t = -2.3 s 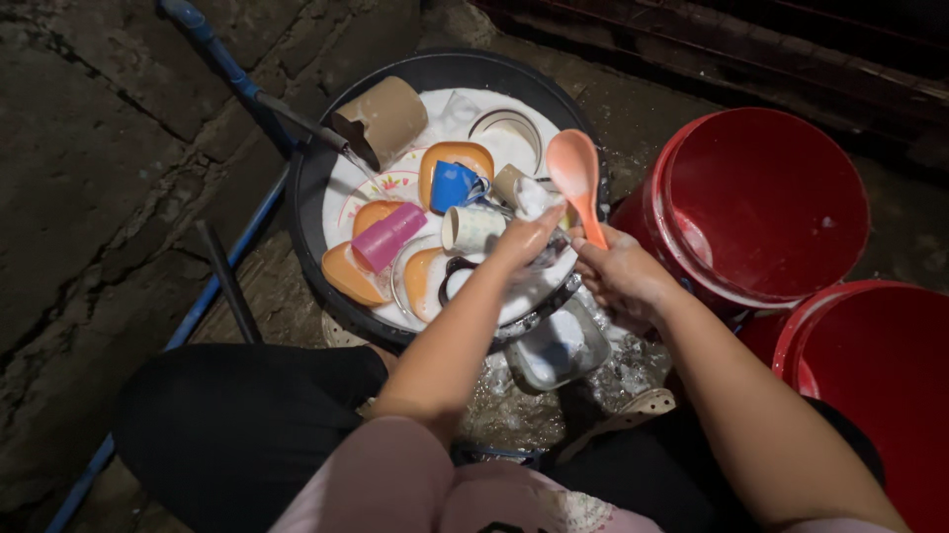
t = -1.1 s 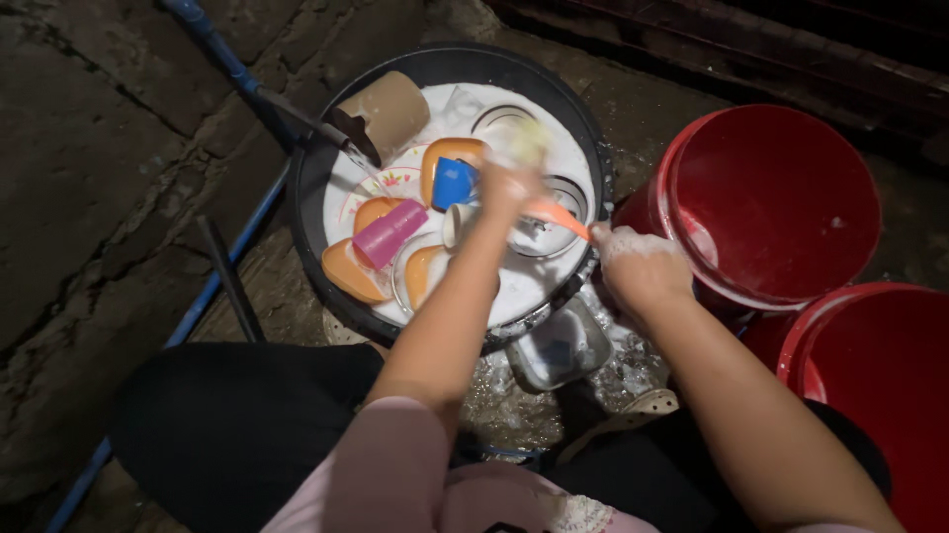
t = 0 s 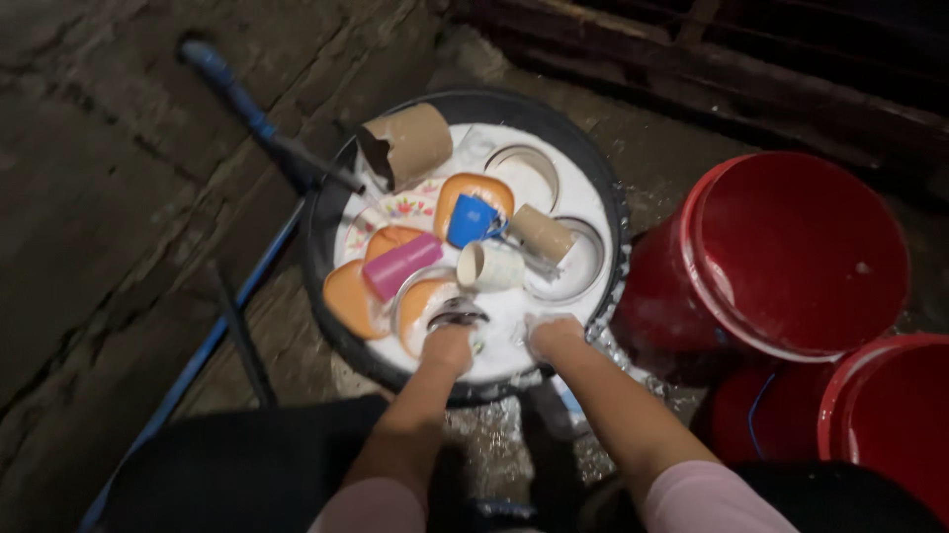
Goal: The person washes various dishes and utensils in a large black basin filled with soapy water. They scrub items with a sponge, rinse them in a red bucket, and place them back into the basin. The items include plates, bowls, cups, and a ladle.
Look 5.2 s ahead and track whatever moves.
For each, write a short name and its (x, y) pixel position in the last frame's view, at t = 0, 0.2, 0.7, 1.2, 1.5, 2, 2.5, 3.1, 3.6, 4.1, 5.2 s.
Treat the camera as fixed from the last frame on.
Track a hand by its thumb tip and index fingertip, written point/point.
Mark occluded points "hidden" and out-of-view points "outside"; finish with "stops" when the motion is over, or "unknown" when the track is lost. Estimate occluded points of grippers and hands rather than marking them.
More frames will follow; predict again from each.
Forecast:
yellow sponge: hidden hidden (499, 332) (529, 298) (541, 313) (566, 333) (577, 367) (573, 325) (578, 284) (531, 262) (584, 398)
metal spoon: hidden hidden hidden (829, 415) (829, 415) (826, 405) (868, 408) (938, 413) hidden hidden hidden
left hand: (472, 346)/(476, 330) (463, 340)/(471, 331) (502, 340)/(490, 330) (547, 319)/(547, 286) (568, 337)/(563, 304) (599, 360)/(590, 321) (599, 390)/(597, 348) (591, 317)/(586, 303) (617, 293)/(609, 271) (546, 264)/(523, 245) (482, 303)/(480, 305)
right hand: (537, 335)/(536, 332) (544, 338)/(544, 336) (522, 340)/(535, 338) (899, 347)/(886, 352) (823, 424)/(814, 432) (774, 425)/(778, 432) (732, 437)/(732, 436) outside/(923, 416) (611, 305)/(599, 305) (533, 318)/(523, 310) (489, 355)/(489, 327)

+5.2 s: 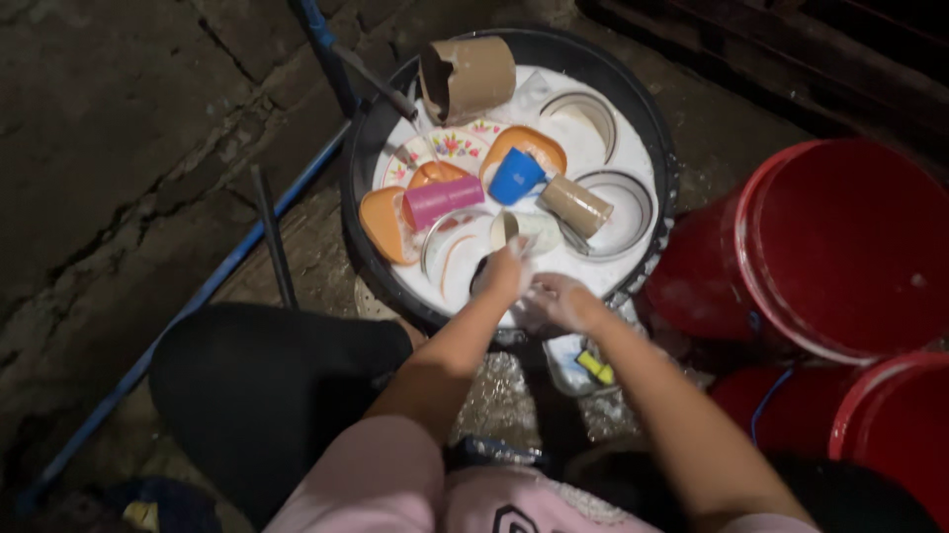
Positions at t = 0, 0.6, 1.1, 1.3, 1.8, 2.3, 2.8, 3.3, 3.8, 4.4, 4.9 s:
large tan water dipper: (467, 78) (467, 78) (467, 78) (467, 78) (467, 78) (467, 78) (481, 62) (536, 86) (539, 88) (550, 268) (539, 247)
red bucket with blue handle: (819, 255) (819, 255) (819, 255) (819, 255) (819, 255) (843, 255) (839, 256) (838, 255) (845, 248) stops
left hand: (533, 250)/(528, 252) (503, 246)/(509, 229) (519, 264)/(515, 255) (527, 256)/(521, 248) (555, 280)/(544, 280) (516, 313)/(520, 303) (488, 115)/(457, 95) (581, 160)/(573, 159) (555, 155)/(534, 143) (593, 218)/(571, 219) (574, 295)/(558, 288)
right hand: (532, 301)/(535, 275) (582, 263)/(581, 234) (590, 281)/(595, 264) (584, 285)/(591, 268) (677, 277)/(689, 287) (745, 304)/(777, 289) (732, 301)/(767, 308) (729, 287)/(768, 297) (730, 287)/(768, 296) (728, 284)/(763, 288) (727, 289)/(758, 286)

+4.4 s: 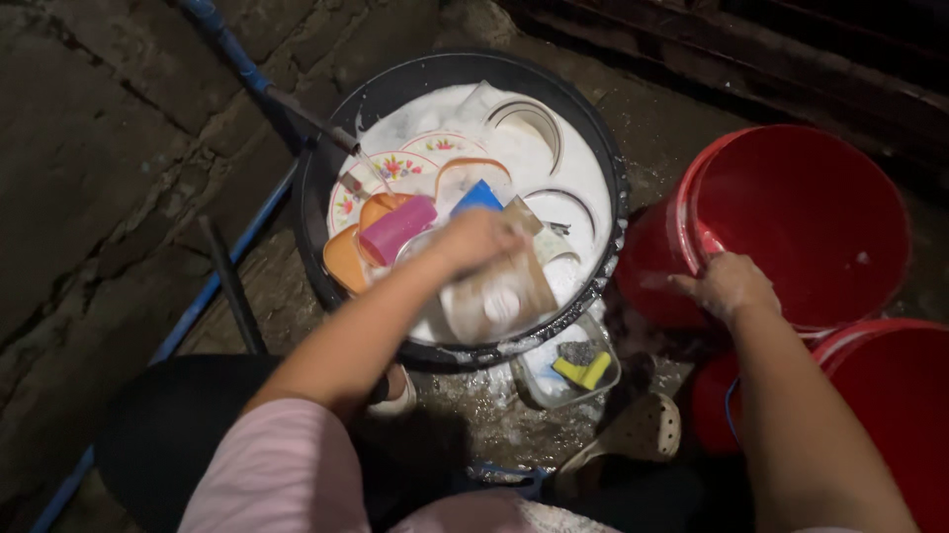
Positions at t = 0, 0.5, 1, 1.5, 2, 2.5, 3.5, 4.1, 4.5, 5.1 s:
yellow sponge: (583, 369) (583, 369) (583, 369) (583, 369) (583, 369) (583, 369) (583, 369) (583, 369) (645, 391) (523, 190)
clear plastic soap container: (568, 364) (568, 364) (568, 364) (568, 364) (568, 364) (568, 364) (568, 364) (566, 375) (625, 385) (490, 169)
large tan water dipper: (498, 292) (488, 271) (453, 244) (472, 256) (527, 215) (741, 118) (505, 280) (515, 286) (501, 293) (493, 304)
red bucket with blue handle: (774, 232) (776, 235) (774, 225) (782, 226) (808, 239) (832, 242) (789, 224) (614, 315) stops
left hand: (528, 239)/(510, 241) (528, 315)/(513, 309) (474, 305)/(471, 295) (526, 315)/(508, 307) (545, 241)/(533, 236) (718, 212)/(711, 222) (546, 293)/(528, 289) (549, 320)/(544, 314) (551, 318)/(538, 297) (405, 139)/(410, 143)
right hand: (674, 283)/(708, 281) (673, 287)/(703, 280) (676, 278)/(710, 271) (677, 272)/(712, 264) (707, 219)/(711, 228) (697, 181)/(713, 166) (698, 221)/(709, 200) (602, 370)/(607, 341) (663, 371)/(648, 353) (570, 175)/(560, 166)

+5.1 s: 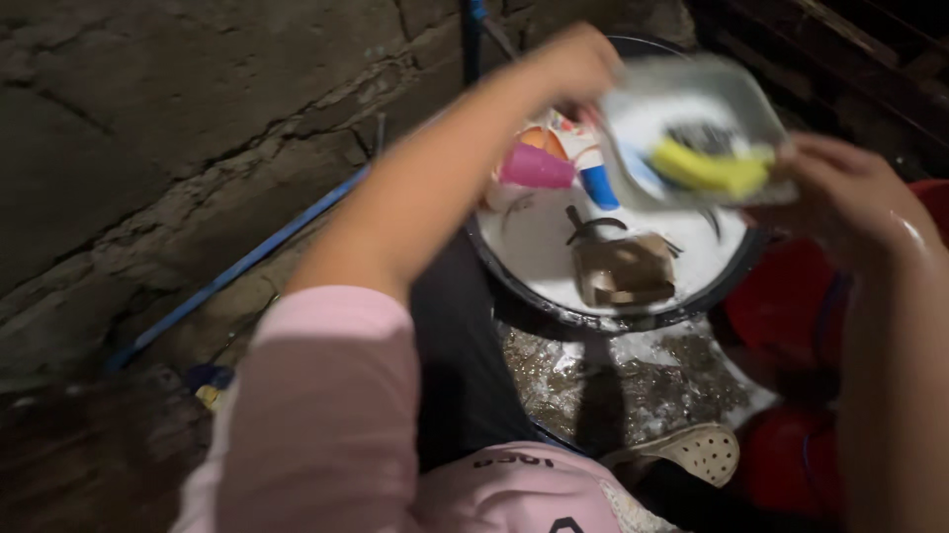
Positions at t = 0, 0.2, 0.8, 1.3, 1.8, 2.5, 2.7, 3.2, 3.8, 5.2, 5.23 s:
yellow sponge: (710, 166) (571, 67) (296, 246) (298, 253) hidden hidden hidden hidden hidden hidden hidden
clear plastic soap container: (694, 133) (545, 58) (283, 262) (295, 282) hidden hidden hidden hidden hidden hidden hidden
large tan water dipper: (624, 271) (624, 271) (624, 271) (624, 271) (624, 271) (619, 266) (628, 255) (760, 229) outside (815, 229) (840, 235)
red bucket with blue handle: (808, 289) (808, 289) (808, 289) (808, 289) (808, 289) outside outside outside outside outside outside
left hand: (602, 89)/(604, 95) (442, 43)/(448, 41) (279, 300)/(261, 293) (303, 250)/(270, 258) (540, 78)/(540, 67) (635, 315)/(646, 309) (648, 302)/(649, 295) (763, 243)/(753, 216) outside (822, 257)/(815, 227) (846, 263)/(833, 231)
right hand: (783, 159)/(766, 153) (727, 122)/(708, 114) (736, 236)/(721, 234) (808, 283)/(801, 275) (885, 335)/(913, 320) (842, 327)/(879, 316) (846, 323)/(886, 320) (865, 230)/(904, 213) (865, 311)/(864, 305) (820, 286)/(874, 245) (816, 302)/(867, 254)

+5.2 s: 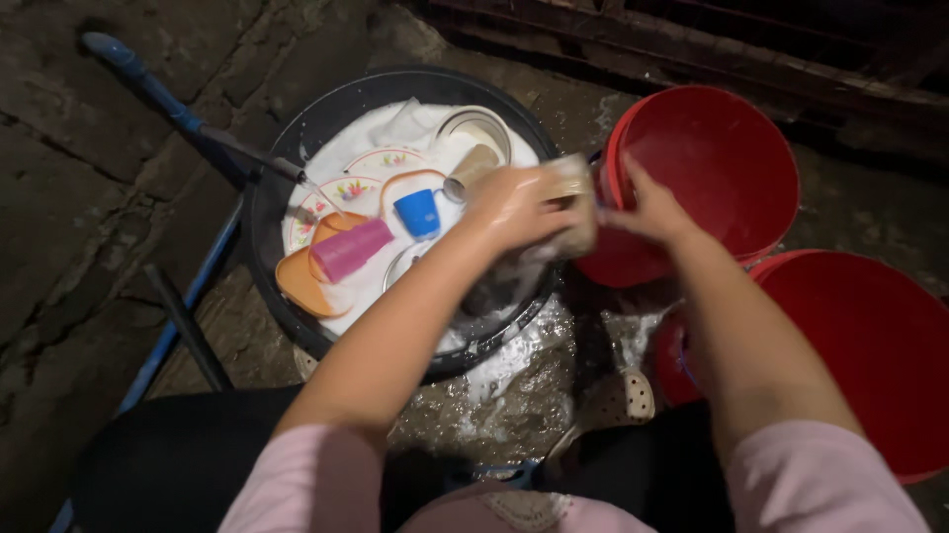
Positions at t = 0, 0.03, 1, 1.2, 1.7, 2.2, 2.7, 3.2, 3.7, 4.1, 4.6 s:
large tan water dipper: (546, 207) (565, 203) (438, 275) (433, 286) (426, 304) (431, 300) (470, 285) (612, 120) (499, 179) (428, 299) (439, 291)
red bucket with blue handle: (694, 181) (693, 183) (668, 152) (695, 156) (721, 99) (686, 111) (684, 165) (710, 153) (684, 156) (663, 160) (651, 167)
left hand: (572, 220)/(556, 195) (591, 216)/(570, 192) (472, 279)/(455, 269) (464, 294)/(446, 283) (461, 306)/(452, 288) (461, 306)/(454, 287) (471, 278)/(459, 270) (681, 127)/(686, 115) (524, 197)/(518, 180) (466, 310)/(453, 290) (468, 327)/(455, 320)
right hand: (606, 224)/(623, 171) (611, 237)/(623, 180) (731, 156)/(773, 149) (789, 158)/(824, 156) (880, 149)/(863, 139) (819, 106)/(863, 84) (657, 192)/(698, 181) (630, 178)/(655, 162) (610, 205)/(631, 163) (612, 209)/(628, 175) (616, 211)/(628, 185)

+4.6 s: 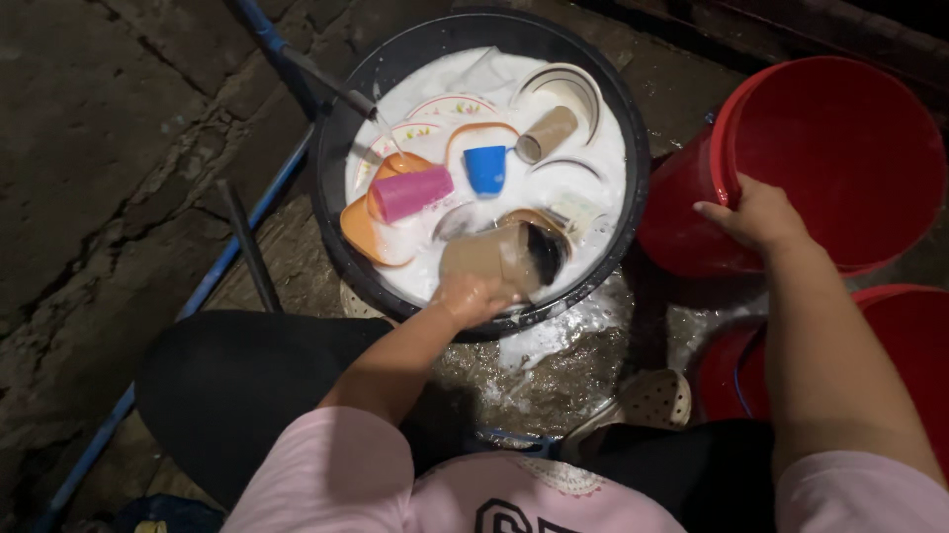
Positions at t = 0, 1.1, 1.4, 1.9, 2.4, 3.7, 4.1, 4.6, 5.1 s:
large tan water dipper: (491, 264) (478, 232) (526, 208) (808, 50) (473, 243) (469, 256) (464, 256) (438, 228) (415, 159)
red bucket with blue handle: (801, 170) (784, 176) (813, 181) (851, 189) (805, 181) (808, 186) (814, 195) (771, 193) (777, 165)
left hand: (516, 307)/(503, 297) (520, 260)/(509, 269) (567, 210)/(549, 199) (858, 145)/(836, 134) (526, 226)/(499, 207) (505, 269)/(485, 274) (503, 267)/(483, 274) (394, 198)/(406, 220) (350, 173)/(371, 192)
right hand: (700, 211)/(719, 183) (694, 200)/(726, 187) (724, 179)/(732, 169) (755, 171)/(784, 156) (905, 220)/(930, 232) (713, 213)/(766, 195) (693, 230)/(745, 219) (823, 206)/(865, 202) (835, 225)/(831, 215)

